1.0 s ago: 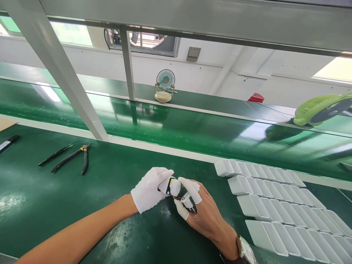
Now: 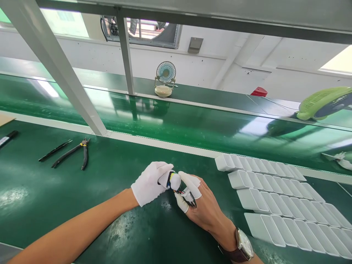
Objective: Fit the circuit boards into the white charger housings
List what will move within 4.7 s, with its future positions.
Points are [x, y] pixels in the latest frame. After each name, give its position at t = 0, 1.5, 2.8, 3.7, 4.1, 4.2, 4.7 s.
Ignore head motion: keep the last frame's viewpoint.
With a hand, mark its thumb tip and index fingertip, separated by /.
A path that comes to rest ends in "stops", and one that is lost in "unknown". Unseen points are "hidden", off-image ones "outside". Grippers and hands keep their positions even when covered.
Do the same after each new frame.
white charger housing: [164, 179] [194, 164] hidden hidden hidden hidden hidden
circuit board with plug cap: [174, 181] [183, 164] [159, 191] [179, 188] [180, 183] [180, 182] [190, 179]
left hand: [166, 180]/[172, 165] [163, 173]/[168, 166] [164, 173]/[166, 160] [161, 171]/[165, 170] [160, 171]/[162, 171] [160, 171]/[162, 171] [170, 189]/[171, 166]
right hand: [181, 190]/[179, 173] [181, 187]/[175, 174] [170, 185]/[161, 177] [173, 185]/[168, 175] [174, 184]/[172, 174] [174, 184]/[172, 173] [179, 175]/[174, 171]

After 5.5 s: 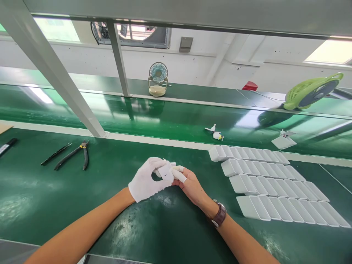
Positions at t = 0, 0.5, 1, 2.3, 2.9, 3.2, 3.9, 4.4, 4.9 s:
white charger housing: [166, 173] [170, 172] [173, 160] [58, 108] stops
circuit board with plug cap: [167, 165] [176, 160] hidden [49, 103] stops
white charger housing: [214, 154] [214, 154] [214, 154] [214, 154] [214, 154] [214, 154] [166, 134] [153, 162] [154, 164]
circuit board with plug cap: [217, 136] [217, 136] [217, 136] hidden [199, 172] [200, 172] [203, 174] [176, 173] [174, 169]
left hand: [167, 178]/[167, 164] [165, 173]/[164, 162] [157, 156]/[153, 153] unknown
right hand: [172, 168]/[166, 169] [172, 172]/[170, 163] [173, 179]/[171, 163] [167, 186]/[164, 178] [165, 189]/[161, 183] [165, 189]/[163, 185] [181, 168]/[179, 167] [179, 170]/[178, 165] [179, 177]/[176, 159]

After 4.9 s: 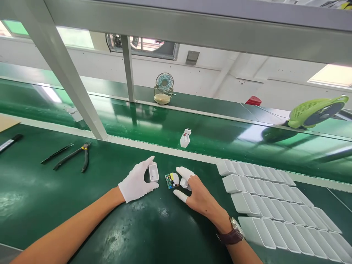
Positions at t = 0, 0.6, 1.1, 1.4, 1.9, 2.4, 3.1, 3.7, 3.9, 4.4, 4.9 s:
white charger housing: [153, 172] [155, 177] [156, 182] [156, 185] [156, 185] [156, 185] [156, 185] [156, 184] [156, 184] [158, 186] [159, 182]
circuit board with plug cap: [173, 180] [174, 178] [168, 182] [168, 184] [173, 183] [175, 183] [178, 184] [176, 183] [175, 183] [172, 185] [163, 183]
left hand: [153, 181]/[153, 157] [154, 183]/[157, 163] [157, 187]/[161, 169] [158, 187]/[163, 172] [159, 187]/[166, 175] [159, 187]/[166, 175] [160, 185]/[166, 175] [159, 186]/[165, 175] [160, 187]/[165, 174] [162, 192]/[166, 176] [158, 181]/[161, 175]
right hand: [178, 188]/[176, 169] [181, 186]/[178, 171] [175, 192]/[173, 174] [174, 193]/[171, 176] [174, 195]/[171, 176] [173, 195]/[171, 178] [175, 193]/[172, 176] [174, 194]/[173, 177] [173, 194]/[172, 177] [171, 196]/[170, 177] [169, 195]/[167, 178]

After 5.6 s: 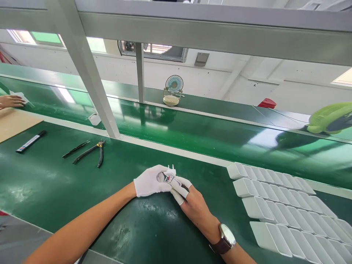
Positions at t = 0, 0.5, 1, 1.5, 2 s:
circuit board with plug cap: [171, 175] [165, 180] [169, 175] [169, 179] [171, 174]
left hand: [171, 184]/[169, 173] [165, 172]/[166, 161] [168, 174]/[169, 165] [166, 174]/[165, 172] [168, 177]/[167, 171]

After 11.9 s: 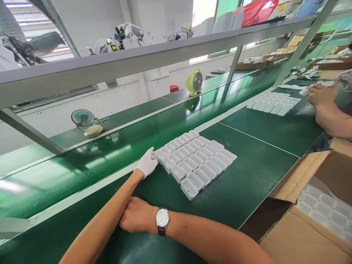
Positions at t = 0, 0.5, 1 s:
white charger housing: [189, 190] [189, 189] [113, 184]
left hand: [155, 159]/[153, 145] [199, 201]/[193, 204] [113, 186]/[116, 190]
right hand: [125, 216]/[127, 221] [121, 218]/[122, 216] [121, 216]/[121, 218]

